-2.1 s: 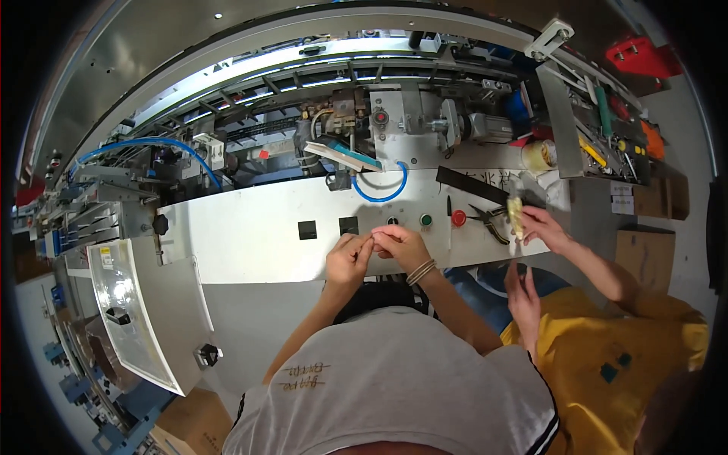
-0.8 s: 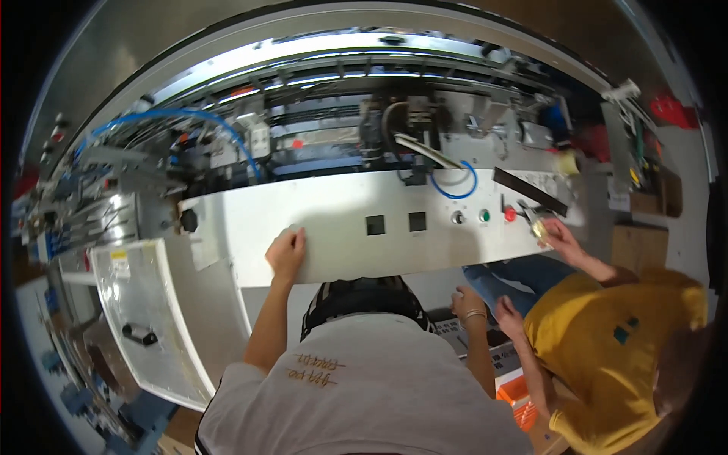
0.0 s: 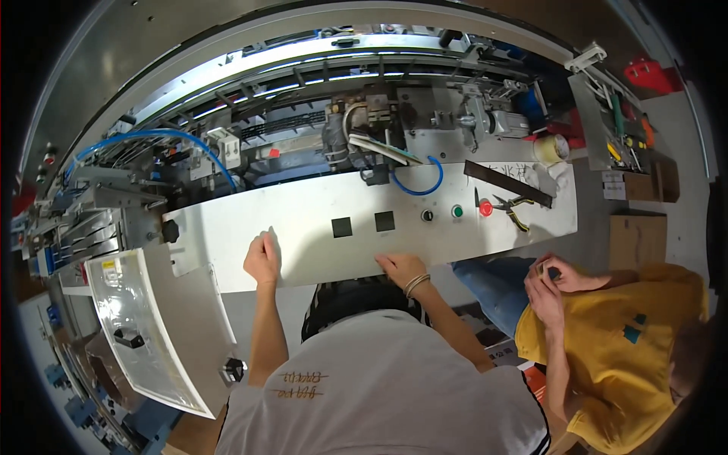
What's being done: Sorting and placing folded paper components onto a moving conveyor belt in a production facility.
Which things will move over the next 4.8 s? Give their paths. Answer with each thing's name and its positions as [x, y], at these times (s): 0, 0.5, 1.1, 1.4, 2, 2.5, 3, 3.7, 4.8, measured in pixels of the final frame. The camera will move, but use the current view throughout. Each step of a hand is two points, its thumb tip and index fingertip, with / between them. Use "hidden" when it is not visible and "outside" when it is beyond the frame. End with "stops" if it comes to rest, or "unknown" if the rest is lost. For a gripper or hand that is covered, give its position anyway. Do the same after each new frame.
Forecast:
left hand: [267, 236]/[267, 245] [268, 243]/[268, 255] [241, 233]/[240, 247] [241, 233]/[241, 245] [241, 229]/[242, 241] [236, 239]/[240, 250] [289, 345]/[290, 345] [256, 399]/[260, 394] [166, 382]/[170, 385]
right hand: [379, 258]/[385, 266] [364, 263]/[373, 272] [340, 255]/[346, 268] [342, 254]/[349, 269] [344, 249]/[350, 263] [340, 244]/[347, 259] [322, 271]/[326, 280] [274, 358]/[278, 350] [182, 329]/[184, 328]

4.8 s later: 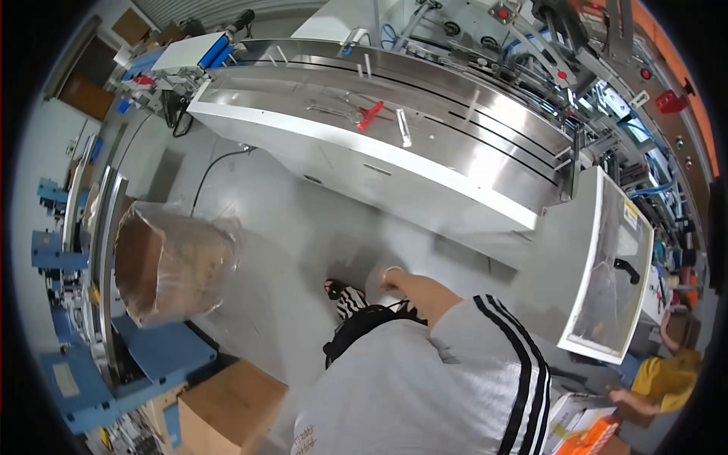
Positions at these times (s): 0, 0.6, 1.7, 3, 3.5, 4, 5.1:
left hand: [307, 340]/[312, 347] [221, 220]/[225, 222] [184, 136]/[186, 141] [118, 123]/[119, 122] [104, 114]/[105, 116] [94, 129]/[95, 131] [85, 167]/[90, 172]
right hand: [387, 287]/[389, 287] [336, 231]/[337, 232] [189, 140]/[193, 142] [160, 130]/[163, 129] [142, 116]/[145, 116] [147, 117]/[149, 117] [87, 159]/[86, 164]

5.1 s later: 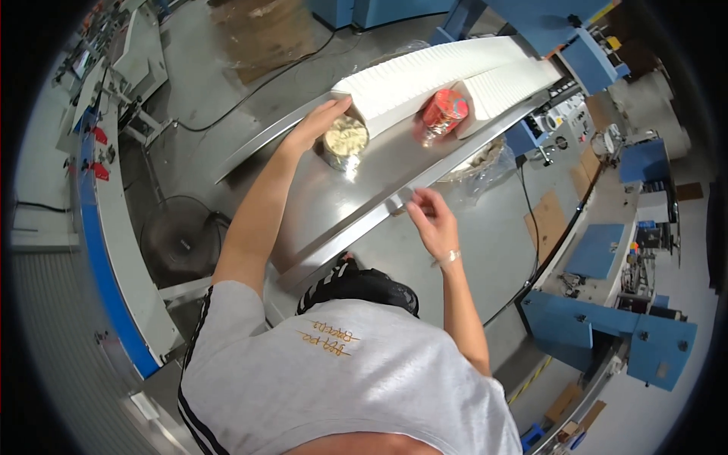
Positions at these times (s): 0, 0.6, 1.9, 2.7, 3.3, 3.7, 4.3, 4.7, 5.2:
long stack of folded white paper napkins: [409, 80] [415, 80] [426, 77] [423, 77] [419, 80] [411, 88] [364, 107] [318, 142] [330, 135]
can with pale yellow top: [345, 141] [394, 163] [401, 160] [401, 160] [401, 160] [401, 160] [401, 160] [401, 160] [393, 159]
left hand: [350, 99]/[352, 106] [345, 107]/[340, 120] [355, 97]/[325, 112] [348, 99]/[323, 113] [344, 100]/[319, 115] [346, 102]/[322, 117] [288, 139]/[276, 145] [218, 199]/[212, 201] [233, 189]/[219, 191]
right hand: [410, 207]/[418, 192] [388, 185]/[385, 149] [480, 49]/[480, 48] [476, 50]/[476, 50] [474, 54]/[474, 54] [463, 56]/[474, 60] [412, 67]/[428, 68] [364, 108]/[385, 106] [384, 178]/[393, 138]

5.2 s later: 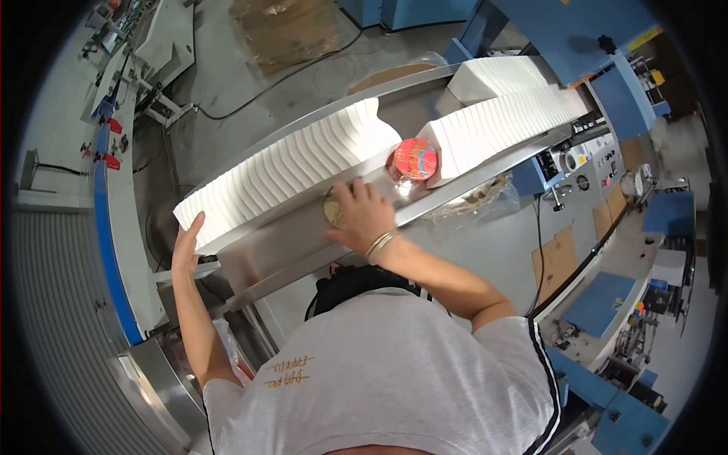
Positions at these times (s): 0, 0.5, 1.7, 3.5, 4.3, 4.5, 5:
long stack of folded white paper napkins: [290, 168] [290, 169] [255, 188] [147, 371] [182, 424] [180, 422] [179, 418]
can with pale yellow top: [338, 207] [438, 70] [453, 95] hidden hidden hidden hidden
left hand: [201, 214]/[197, 208] [200, 214]/[198, 207] [208, 210]/[206, 201] [164, 377]/[152, 368] [194, 444]/[207, 441] [194, 445]/[208, 442] [198, 443]/[217, 452]
right hand: [332, 223]/[347, 181] [426, 89]/[448, 54] [340, 136]/[362, 138] [155, 245]/[153, 227] [151, 373]/[149, 363] stops

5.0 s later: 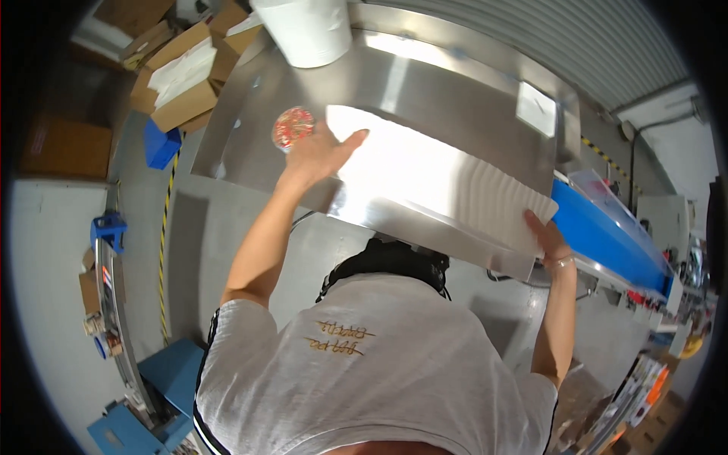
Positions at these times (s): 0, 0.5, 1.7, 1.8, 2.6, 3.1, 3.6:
long stack of folded white paper napkins: [435, 176] [442, 177] [526, 212] stops
can with red patterned top: [293, 129] [293, 127] [374, 145] stops
small bundle of folded white napkins: hidden hidden [589, 244] [587, 245] [599, 226] [642, 260] [642, 260]
left hand: [364, 135]/[321, 127] [345, 133]/[306, 110] [508, 238]/[526, 218] [509, 240]/[526, 220] [501, 223]/[515, 201] [507, 230]/[518, 211] [492, 210]/[500, 192]
right hand: [527, 210]/[524, 209] [506, 213]/[514, 210] [525, 211]/[524, 189] [523, 213]/[521, 193] [596, 211]/[610, 212] [519, 212]/[515, 192] [511, 184]/[513, 167]

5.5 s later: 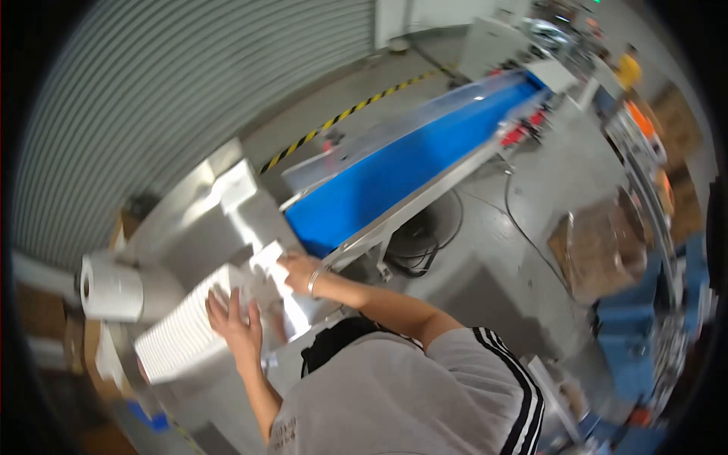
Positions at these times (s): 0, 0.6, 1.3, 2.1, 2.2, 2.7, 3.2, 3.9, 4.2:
left hand: [255, 300]/[241, 285] [306, 286]/[301, 264] [423, 423]/[438, 406] [431, 305]/[437, 284] [434, 292]/[440, 272] [488, 270]/[490, 259] [537, 208]/[531, 202] [560, 177]/[555, 174] [578, 168]/[572, 169]
right hand: [295, 276]/[285, 256] [358, 315]/[374, 293] [419, 426]/[432, 416] [466, 384]/[478, 373] [469, 372]/[480, 360] [538, 321]/[542, 314] [565, 261]/[563, 263] [572, 210]/[570, 213] [601, 180]/[602, 180]

